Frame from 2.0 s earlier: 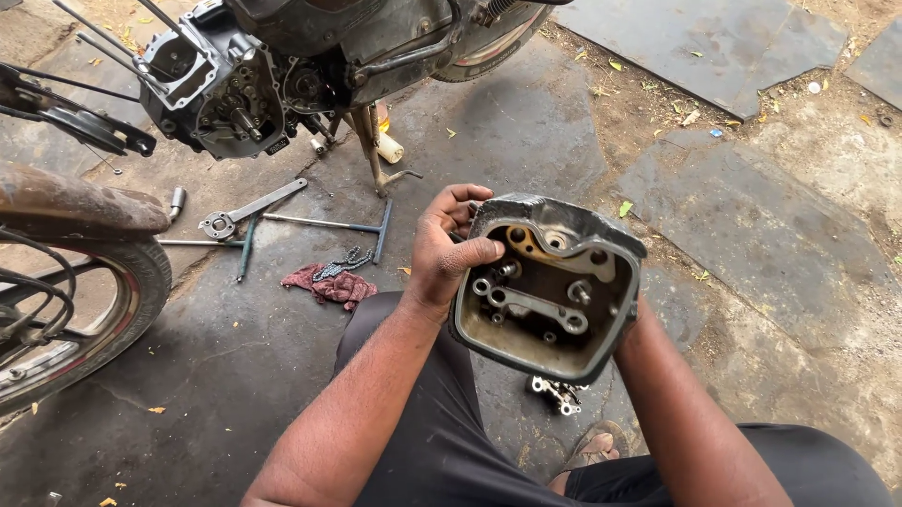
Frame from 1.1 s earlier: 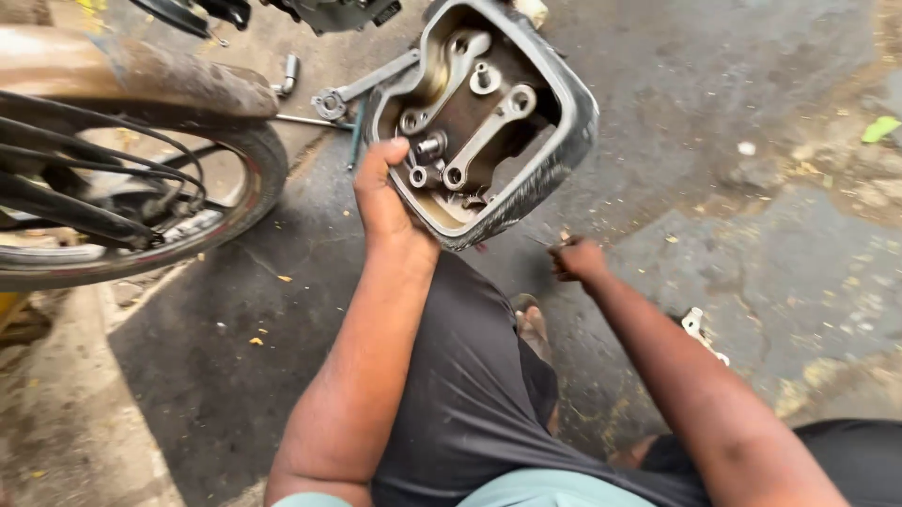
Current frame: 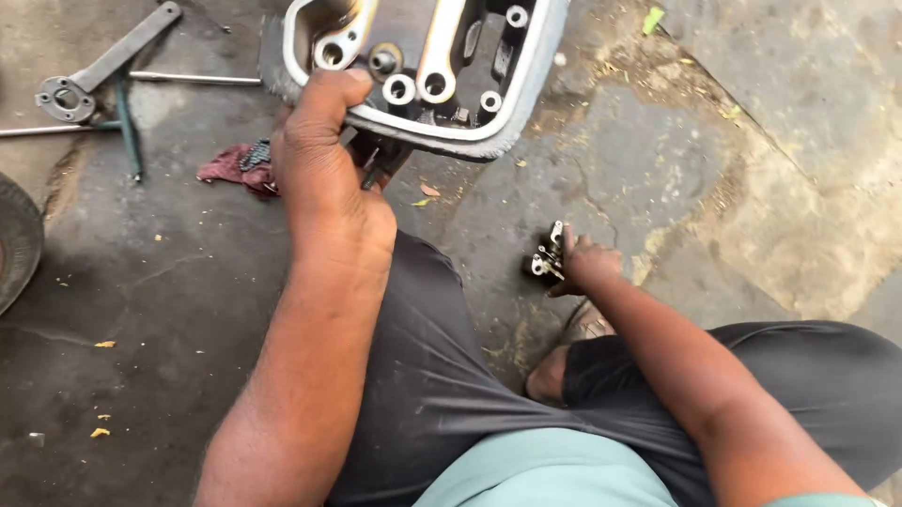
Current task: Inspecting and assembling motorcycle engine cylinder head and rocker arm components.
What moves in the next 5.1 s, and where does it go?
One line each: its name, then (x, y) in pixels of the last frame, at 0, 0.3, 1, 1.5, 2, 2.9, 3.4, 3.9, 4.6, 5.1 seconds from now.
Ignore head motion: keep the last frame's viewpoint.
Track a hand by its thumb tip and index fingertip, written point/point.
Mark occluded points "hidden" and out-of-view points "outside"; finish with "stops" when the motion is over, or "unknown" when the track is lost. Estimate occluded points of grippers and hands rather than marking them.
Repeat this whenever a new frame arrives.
grey finned cylinder head: (420, 63) (475, 86) (438, 313) (472, 453) (472, 445) (464, 423) (441, 500) outside stops
brass-coloured rocker arm assembly: (551, 253) (550, 252) (763, 79) (560, 443) (520, 424) (524, 419) (669, 368) outside (477, 484) (581, 278)
left hand: (346, 76)/(344, 61) (390, 106)/(360, 66) (319, 345)/(291, 252) (364, 448)/(364, 350) (377, 435)/(362, 325) (365, 416)/(345, 309) (360, 496)/(266, 378) unknown
right hand: (548, 295)/(570, 220) (552, 278)/(572, 237) (743, 158)/(742, 75) outside/(527, 461) (585, 505)/(477, 441) (572, 496)/(509, 430) outside/(629, 301) outside outside/(413, 435) (854, 380)/(652, 289)

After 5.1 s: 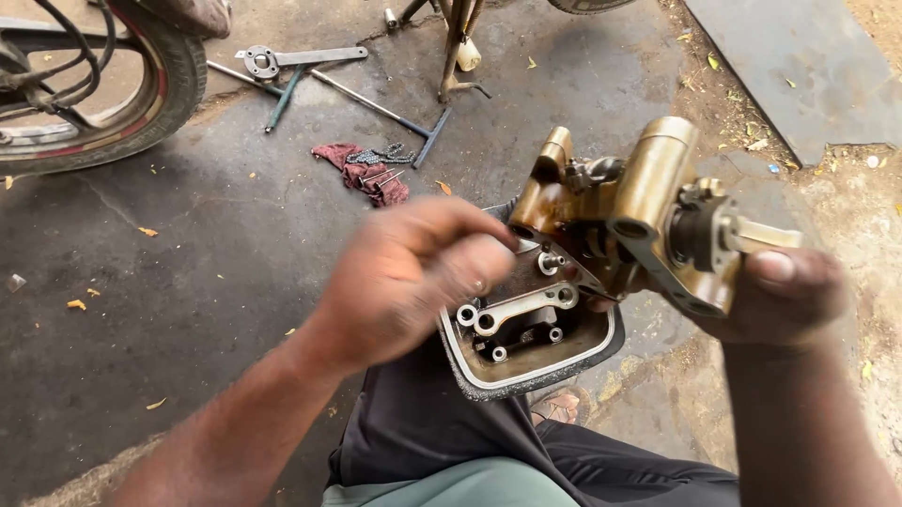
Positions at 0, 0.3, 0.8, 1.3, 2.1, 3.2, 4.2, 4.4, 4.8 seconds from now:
grey finned cylinder head: (530, 307) (530, 307) (512, 291) (502, 293) (518, 285) (836, 264) (668, 216) (651, 221) (661, 231)
brass-coloured rocker arm assembly: (634, 218) (614, 242) (527, 279) (513, 299) (524, 286) (783, 310) (643, 216) (633, 217) (643, 223)
left hand: (503, 273)/(520, 270) (429, 235)/(419, 202) (445, 228)/(447, 202) (450, 219)/(464, 201) (442, 241)/(450, 204) (766, 339)/(716, 170) (645, 187)/(579, 160) (638, 192)/(564, 176) (638, 227)/(581, 180)
right hand: (771, 270)/(674, 230) (665, 315)/(615, 197) (567, 342)/(546, 239) (554, 358)/(547, 259) (578, 390)/(606, 202) (776, 353)/(882, 252) (692, 229)/(671, 212) (680, 233)/(650, 224) (686, 238)/(656, 223)

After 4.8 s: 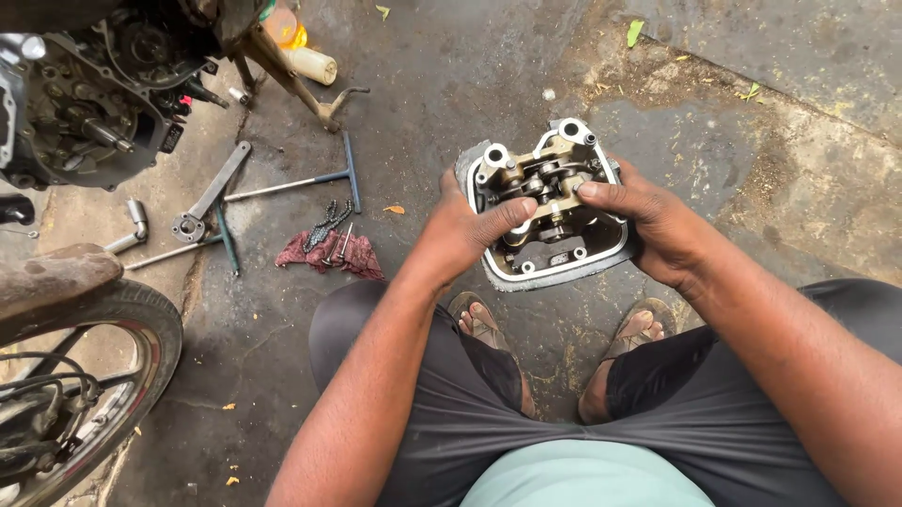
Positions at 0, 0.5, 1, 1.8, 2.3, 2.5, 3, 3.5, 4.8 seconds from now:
grey finned cylinder head: (547, 208) (547, 200) (542, 208) (548, 221) (565, 241) (567, 253) (535, 410) outside (418, 392)
brass-coloured rocker arm assembly: (541, 183) (507, 193) (522, 203) (544, 213) (567, 232) (570, 249) (540, 438) outside hidden
left hand: (530, 207)/(465, 163) (478, 176)/(487, 159) (499, 192)/(466, 166) (536, 207)/(454, 170) (550, 216)/(473, 166) (555, 234)/(475, 171) (528, 460)/(403, 336) outside (349, 333)/(390, 323)
right hand: (585, 188)/(565, 160) (615, 253)/(641, 129) (585, 264)/(590, 165) (622, 216)/(605, 188) (633, 238)/(628, 169) (622, 289)/(643, 172) (599, 484)/(662, 279) outside (449, 448)/(450, 364)

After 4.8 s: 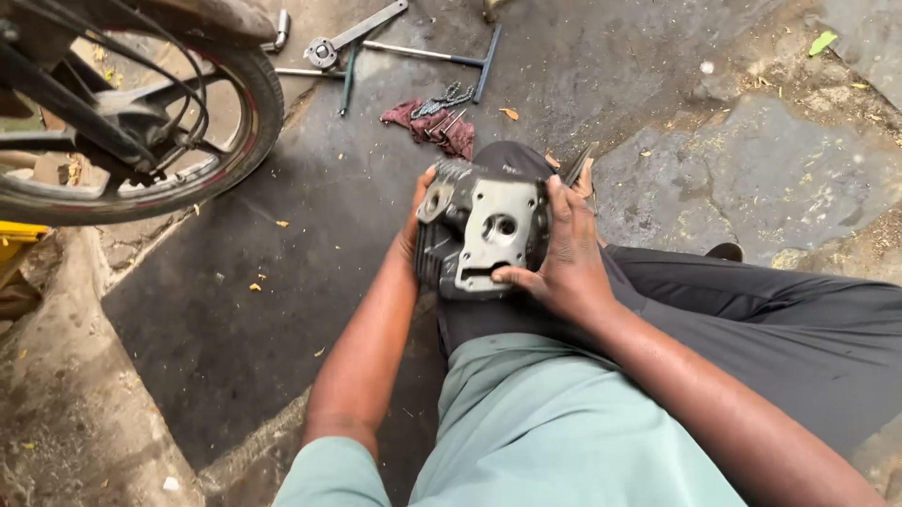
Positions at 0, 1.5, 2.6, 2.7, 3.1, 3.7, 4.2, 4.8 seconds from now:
grey finned cylinder head: (483, 232) (493, 187) (496, 207) (500, 208) (500, 217) (505, 216) (505, 214) (487, 215)
steel engine valve: hidden (430, 121) (489, 186) (498, 190) (514, 195) (512, 194) (521, 193) (498, 196)
left hand: (436, 171)/(474, 180) (417, 139)/(420, 126) (479, 178)/(464, 180) (493, 181)/(480, 179) (512, 177)/(499, 175) (507, 175)/(495, 175) (524, 190)/(503, 182) (473, 164)/(461, 160)
right hand: (499, 276)/(556, 176) (498, 219)/(561, 145) (492, 233)/(553, 158) (495, 233)/(555, 158) (495, 239)/(554, 165) (496, 239)/(555, 165) (495, 239)/(554, 165) (492, 245)/(536, 177)

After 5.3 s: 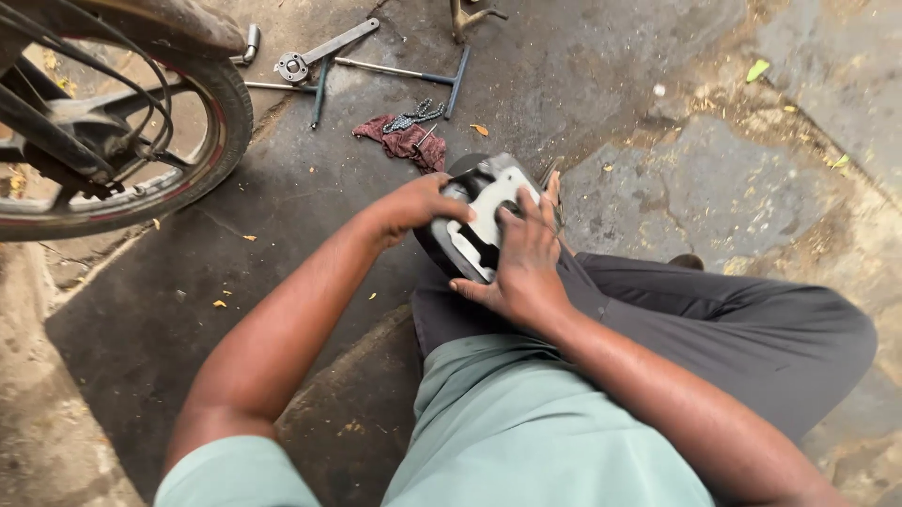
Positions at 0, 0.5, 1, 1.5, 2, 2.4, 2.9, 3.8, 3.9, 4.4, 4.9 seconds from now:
grey finned cylinder head: (482, 220) (503, 196) (495, 218) (520, 224) (519, 227) (514, 228) (511, 231) stops
brass-coloured rocker arm assembly: hidden (473, 159) (498, 201) (528, 213) (526, 215) (520, 214) (516, 221) (516, 233) (517, 231) (522, 229) (524, 229)
left hand: (470, 213)/(470, 198) (510, 248)/(466, 180) (519, 275)/(511, 234) (537, 211)/(542, 197) (544, 229)/(544, 212) (537, 228)/(534, 217) (536, 230)/(535, 217) (538, 242)/(536, 227) (538, 242)/(535, 227) (542, 242)/(541, 230) (545, 242)/(543, 231)
right hand: (456, 289)/(500, 205) (513, 260)/(525, 194) (561, 209)/(524, 208) (571, 210)/(530, 206) (568, 220)/(522, 220) (564, 222)/(519, 224) (555, 227)/(515, 226) (559, 239)/(520, 229) (558, 239)/(520, 229) (563, 237)/(527, 227) (566, 236)/(531, 225)

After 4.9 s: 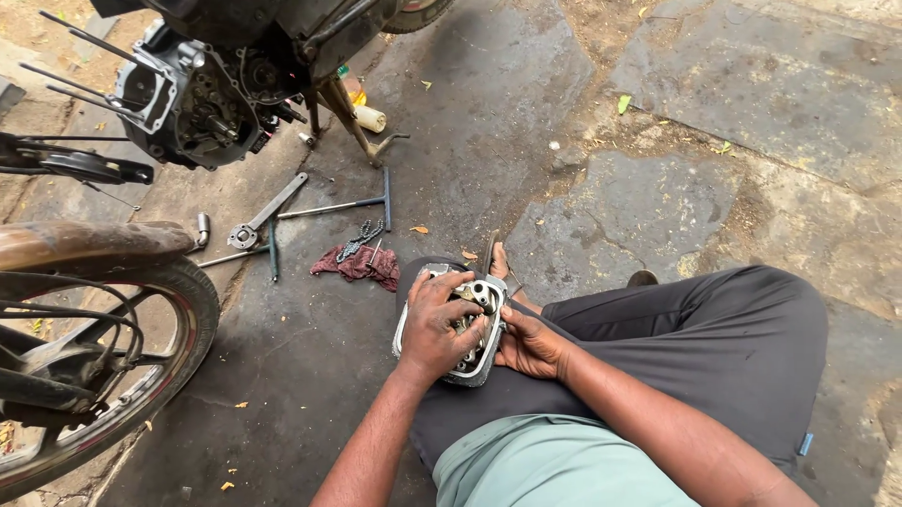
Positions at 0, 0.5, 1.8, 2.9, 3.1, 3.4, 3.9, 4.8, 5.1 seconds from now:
grey finned cylinder head: (454, 327) (474, 317) (421, 307) (434, 338) stops
brass-coloured rocker arm assembly: (465, 315) (449, 310) (386, 311) (397, 342) stops
left hand: (484, 322)/(478, 313) (449, 313)/(444, 303) (367, 306)/(367, 306) (388, 338)/(386, 340) (387, 335)/(387, 337) (387, 336)/(387, 337) (388, 337)/(386, 335) (390, 337)/(387, 337) (395, 338)/(392, 338)
right hand: (503, 308)/(474, 307) (477, 300)/(467, 283) (399, 314)/(416, 294) (421, 342)/(444, 325) stops

